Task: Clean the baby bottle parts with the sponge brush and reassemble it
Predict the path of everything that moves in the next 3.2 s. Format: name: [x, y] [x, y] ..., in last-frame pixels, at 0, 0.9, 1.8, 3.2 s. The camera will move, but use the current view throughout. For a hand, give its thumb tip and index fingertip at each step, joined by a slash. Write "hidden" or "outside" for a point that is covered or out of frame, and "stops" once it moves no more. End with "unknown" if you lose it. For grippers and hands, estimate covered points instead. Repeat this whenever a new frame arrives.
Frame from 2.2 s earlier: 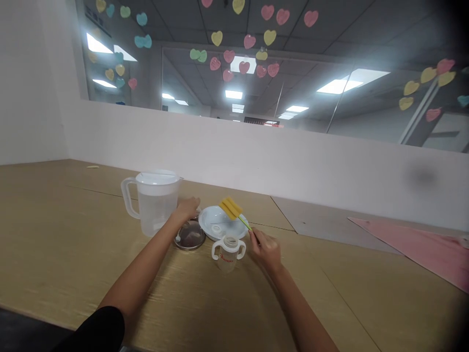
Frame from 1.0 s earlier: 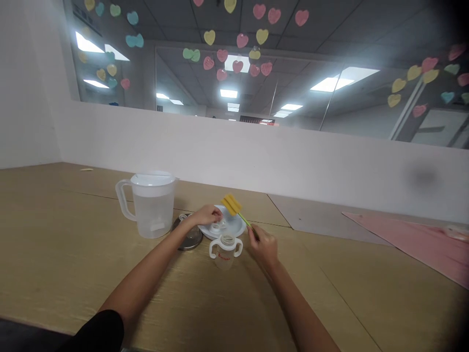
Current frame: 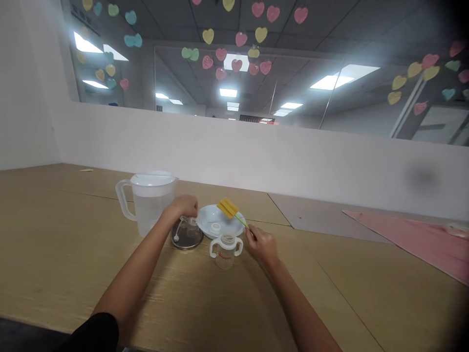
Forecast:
white bottle collar with nipple: [215, 226] [215, 226] [223, 217] [223, 199]
left hand: [195, 214]/[196, 214] [191, 228]/[194, 225] [220, 220]/[220, 220] [223, 191]/[219, 207]

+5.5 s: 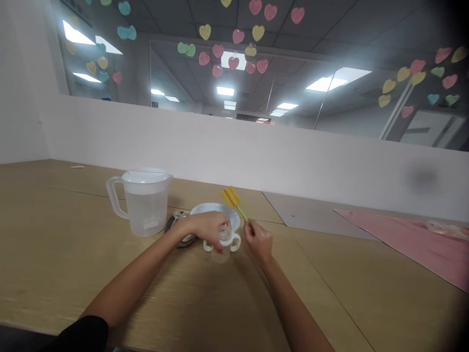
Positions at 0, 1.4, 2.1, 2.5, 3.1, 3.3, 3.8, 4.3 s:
yellow sponge brush with green handle: [237, 205] [225, 220] [248, 206] [244, 225] [243, 222] [242, 219] [245, 231] [249, 245]
baby bottle with white handles: hidden [215, 216] [198, 195] [222, 215] [222, 252] stops
right hand: [248, 222]/[247, 221] [236, 227]/[234, 226] [259, 223]/[259, 226] [251, 234]/[251, 239] [250, 226]/[248, 224] [245, 219]/[243, 215] [235, 212]/[235, 214] [237, 207]/[235, 204]

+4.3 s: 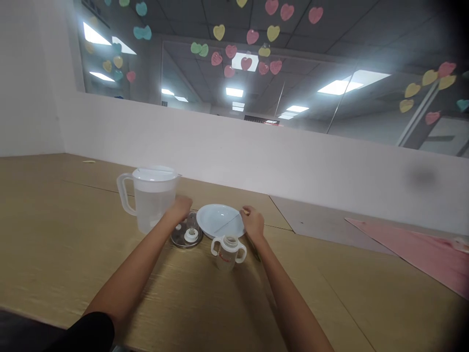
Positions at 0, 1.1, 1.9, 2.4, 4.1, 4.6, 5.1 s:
clear bottle straw with disc and weight: [180, 226] [228, 206] [229, 206] [228, 205] [217, 226] [230, 204] [234, 221]
thin wire straw brush: [229, 222] [243, 195] [235, 202] hidden [234, 218] [233, 224] [233, 224]
right hand: [244, 210]/[242, 208] [256, 191]/[271, 188] [239, 196]/[236, 190] [234, 199]/[231, 198] [244, 202]/[243, 209] [246, 209]/[247, 211] [234, 205]/[234, 201]

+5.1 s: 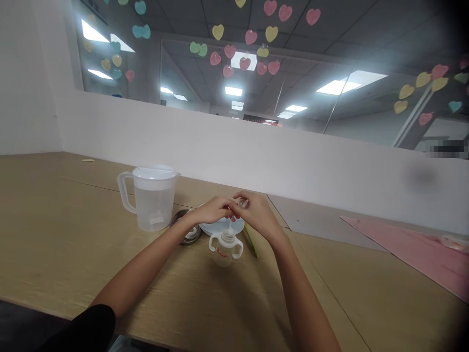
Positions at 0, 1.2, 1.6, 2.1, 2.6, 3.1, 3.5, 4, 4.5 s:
white bottle collar with nipple: [191, 234] [184, 227] [220, 217] [227, 204] [230, 205] [239, 205] [237, 224] [231, 230] [227, 234]
left hand: [231, 214]/[238, 220] [192, 226]/[195, 220] [220, 210]/[217, 213] [223, 200]/[220, 202] [230, 202]/[229, 205] [229, 236]/[236, 204] [223, 248]/[229, 233] stops
right hand: [231, 203]/[232, 199] [216, 237]/[218, 221] [212, 216]/[213, 212] [221, 206]/[224, 190] [228, 207]/[226, 198] [233, 205]/[238, 211] [230, 219]/[231, 225] [233, 232]/[224, 227] [226, 226]/[228, 227]

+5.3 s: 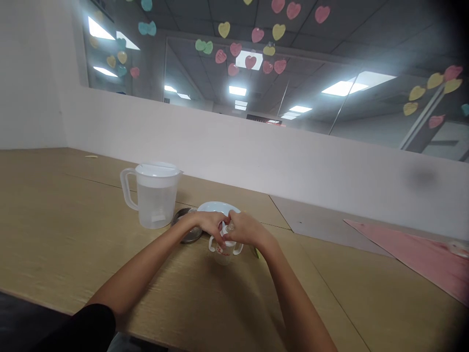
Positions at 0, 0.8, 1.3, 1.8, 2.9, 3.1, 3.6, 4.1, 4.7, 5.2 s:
clear dome bottle cap: [192, 222] [192, 222] [192, 222] hidden [232, 220] [232, 223] [231, 225] stops
left hand: [223, 248]/[228, 235] [224, 250]/[228, 237] [205, 206]/[205, 200] unknown
right hand: [223, 239]/[227, 225] [228, 241]/[233, 233] [228, 236]/[231, 223] [230, 230]/[235, 221] [232, 235]/[227, 219] [232, 236]/[230, 223] stops

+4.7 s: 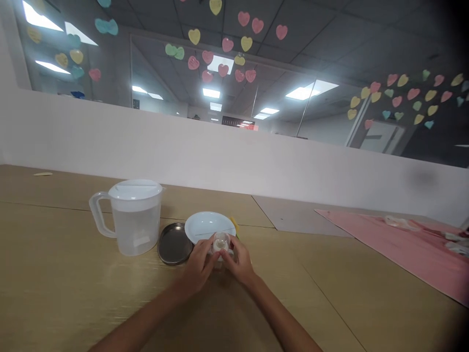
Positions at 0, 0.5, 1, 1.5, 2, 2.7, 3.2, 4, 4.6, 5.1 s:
clear dome bottle cap: [221, 242] [221, 242] [220, 244] [223, 243] [222, 242] [238, 230] [230, 236] [225, 238] [224, 239] [221, 243]
left hand: [218, 252]/[219, 234] [220, 259]/[219, 238] [220, 259]/[218, 238] [220, 262]/[218, 238] stops
right hand: [222, 248]/[221, 236] [222, 250]/[220, 238] [221, 249]/[220, 239] [218, 246]/[221, 236] [220, 244]/[222, 234] [233, 234]/[238, 219] [233, 236]/[232, 222] [230, 238]/[220, 230] [231, 235]/[224, 229] [218, 253]/[219, 228]

